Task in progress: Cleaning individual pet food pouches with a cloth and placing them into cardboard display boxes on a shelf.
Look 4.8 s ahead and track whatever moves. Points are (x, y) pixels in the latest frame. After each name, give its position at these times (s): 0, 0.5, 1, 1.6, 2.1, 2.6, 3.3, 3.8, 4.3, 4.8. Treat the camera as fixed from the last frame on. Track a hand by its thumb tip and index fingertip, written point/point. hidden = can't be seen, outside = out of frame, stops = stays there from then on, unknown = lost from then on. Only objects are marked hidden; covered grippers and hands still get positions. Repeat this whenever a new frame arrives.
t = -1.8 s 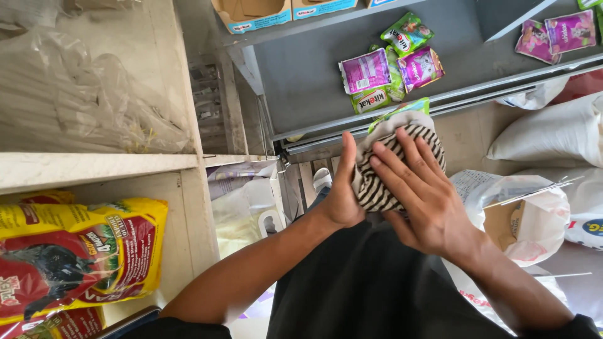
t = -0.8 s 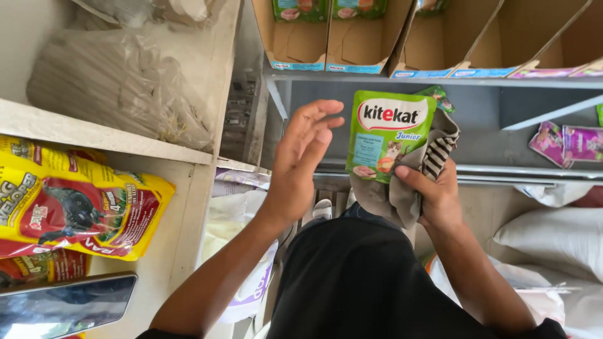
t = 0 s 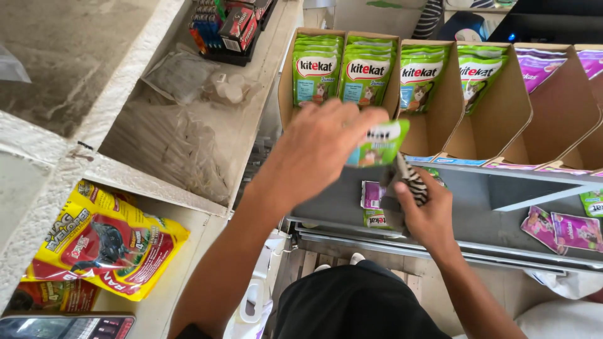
striped gray cloth: (405, 186) (378, 166) (381, 161) (384, 169) (388, 170) (442, 301) outside (496, 329) (458, 305) (473, 279)
green Kitekat Junior pouch: (377, 143) (404, 39) (386, 72) (376, 85) (378, 77) hidden hidden hidden hidden hidden
purple Whiskas pouch: (373, 195) (373, 195) (373, 195) (373, 195) (373, 195) (373, 195) (373, 195) (416, 221) (463, 253) (546, 315)
left hand: (357, 136)/(378, 114) (385, 31)/(407, 10) (366, 61)/(379, 52) (379, 129)/(379, 133) (383, 119)/(380, 110) (432, 189)/(421, 193) (419, 209)/(423, 190) (369, 209)/(371, 198) (394, 207)/(406, 202) (446, 292)/(463, 293)
right hand: (397, 187)/(402, 173) (373, 177)/(385, 130) (380, 170)/(388, 136) (378, 177)/(385, 144) (382, 178)/(393, 144) (439, 302)/(443, 287) outside (511, 318)/(498, 308) (473, 284)/(458, 294) (470, 274)/(459, 264)

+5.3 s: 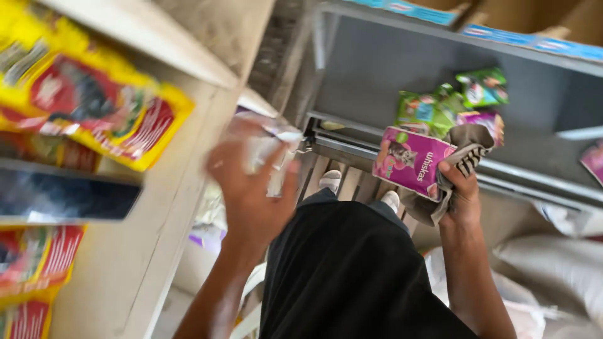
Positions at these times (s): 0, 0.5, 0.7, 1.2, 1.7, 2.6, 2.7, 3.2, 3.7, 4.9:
striped gray cloth: (460, 165) (421, 157) (435, 155) (448, 161) (462, 173) (460, 178) (453, 182) (539, 177) (441, 181) (459, 149)
purple Whiskas pouch: (412, 162) (382, 169) (399, 169) (421, 179) (437, 186) (432, 201) (423, 211) (430, 172) (441, 136) (436, 134)
left hand: (295, 166)/(291, 144) (163, 183)/(100, 185) (171, 173)/(111, 176) (151, 162)/(90, 177) (160, 144)/(120, 147) (329, 163)/(336, 152) (378, 173)/(384, 154) (400, 179)/(426, 161) (409, 122)/(447, 139) (397, 123)/(455, 142)
right hand: (444, 168)/(443, 151) (411, 161)/(408, 146) (424, 157)/(421, 146) (441, 167)/(435, 154) (455, 176)/(447, 164) (447, 187)/(446, 175) (435, 196)/(435, 180) outside/(573, 139) (409, 201)/(435, 172) (431, 162)/(463, 131)

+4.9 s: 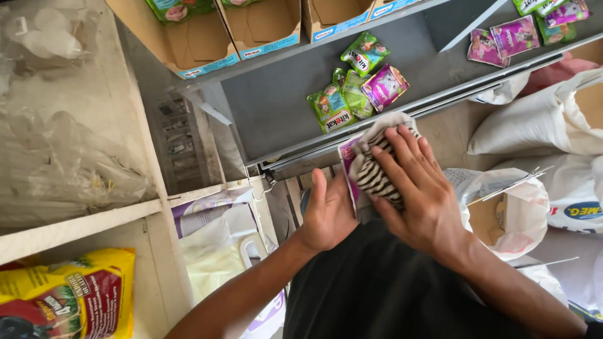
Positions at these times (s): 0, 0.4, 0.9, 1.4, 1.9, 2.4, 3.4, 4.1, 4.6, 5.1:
striped gray cloth: (381, 165) (391, 173) (392, 167) (390, 178) (389, 180) (397, 181) (565, 245) (602, 249) (520, 198) (354, 173)
purple Whiskas pouch: (352, 165) (360, 150) (359, 154) (359, 153) (361, 153) (362, 153) hidden hidden hidden (322, 149)
left hand: (315, 170)/(374, 146) (336, 168)/(381, 155) (330, 170)/(386, 156) (331, 170)/(378, 156) (322, 174)/(373, 167) (329, 171)/(382, 162) (501, 209)/(561, 237) (500, 212)/(567, 250) (456, 163)/(502, 186) (286, 168)/(342, 153)
right hand: (368, 193)/(371, 147) (367, 215)/(371, 165) (382, 206)/(386, 153) (363, 223)/(370, 172) (365, 226)/(367, 176) (371, 230)/(374, 177) (518, 270)/(563, 229) (543, 263)/(602, 231) (473, 217)/(515, 182) (345, 219)/(338, 171)

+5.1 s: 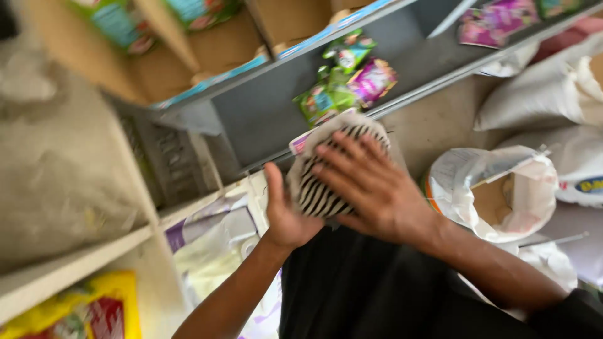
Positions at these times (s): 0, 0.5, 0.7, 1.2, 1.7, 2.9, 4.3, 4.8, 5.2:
striped gray cloth: (334, 167) (327, 166) (322, 181) (321, 184) (324, 165) (320, 172) (323, 170) (325, 203) (323, 183)
purple Whiskas pouch: (302, 144) (302, 169) (296, 158) (327, 131) hidden (294, 166) (293, 159) (308, 154) (295, 158)
left hand: (268, 166)/(323, 147) (266, 175)/(327, 149) (270, 180)/(313, 162) (274, 180)/(318, 160) (274, 178)/(334, 151) (267, 186)/(326, 155) (272, 183)/(327, 159) (259, 181)/(315, 160) (262, 181)/(313, 161)
right hand: (329, 215)/(317, 166) (324, 201)/(317, 155) (321, 224)/(302, 181) (315, 234)/(295, 188) (319, 204)/(308, 157) (319, 208)/(311, 161) (325, 210)/(305, 165) (331, 249)/(301, 209) (331, 221)/(308, 183)

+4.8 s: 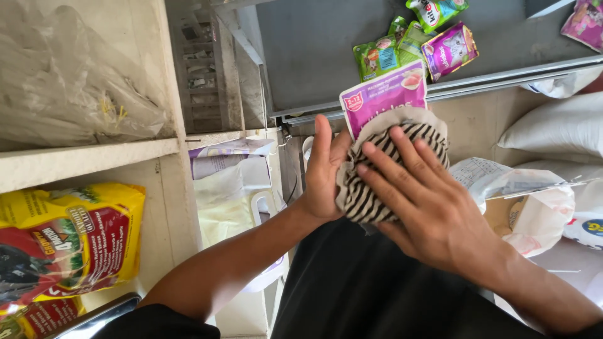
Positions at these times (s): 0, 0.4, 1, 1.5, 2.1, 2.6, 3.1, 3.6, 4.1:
striped gray cloth: (390, 168) (395, 144) (398, 152) (392, 176) (395, 173) (410, 155) (431, 143) (398, 129) (390, 150)
purple Whiskas pouch: (384, 105) (374, 104) (380, 101) (369, 107) (364, 109) (359, 113) (380, 117) (364, 106) (376, 108)
left hand: (314, 123)/(388, 116) (323, 122)/(394, 114) (339, 117)/(390, 107) (324, 111)/(363, 88) (314, 113)/(367, 90) (312, 109)/(374, 86) (312, 115)/(387, 105) (325, 129)/(397, 125) (328, 134)/(392, 107)
right hand: (377, 219)/(363, 166) (386, 189)/(380, 138) (391, 199)/(381, 153) (379, 223)/(367, 180) (390, 216)/(378, 173) (401, 194)/(400, 146) (417, 172)/(417, 140) (378, 173)/(387, 119) (353, 187)/(397, 110)

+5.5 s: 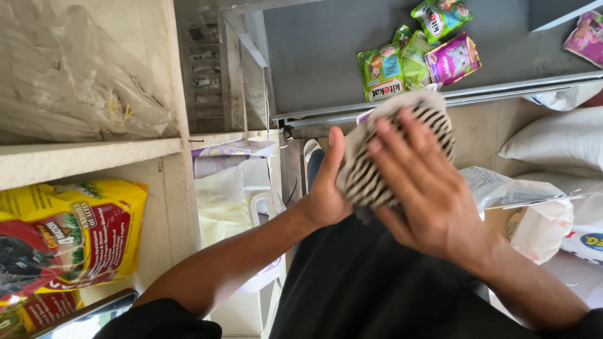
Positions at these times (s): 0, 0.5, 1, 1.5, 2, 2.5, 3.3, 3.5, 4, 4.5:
striped gray cloth: (393, 153) (395, 143) (390, 169) (412, 159) (489, 124) (586, 133) outside outside outside outside
purple Whiskas pouch: (366, 118) (370, 111) (380, 107) (369, 116) (481, 81) (575, 79) hidden outside outside outside
left hand: (334, 131)/(397, 121) (323, 123)/(392, 113) (349, 128)/(400, 118) (335, 117)/(379, 99) (417, 106)/(484, 99) outside unknown
right hand: (373, 201)/(372, 143) (387, 186)/(388, 128) (371, 212)/(360, 171) (399, 196)/(402, 145) (462, 167)/(501, 103) (572, 140)/(584, 111) outside outside outside outside

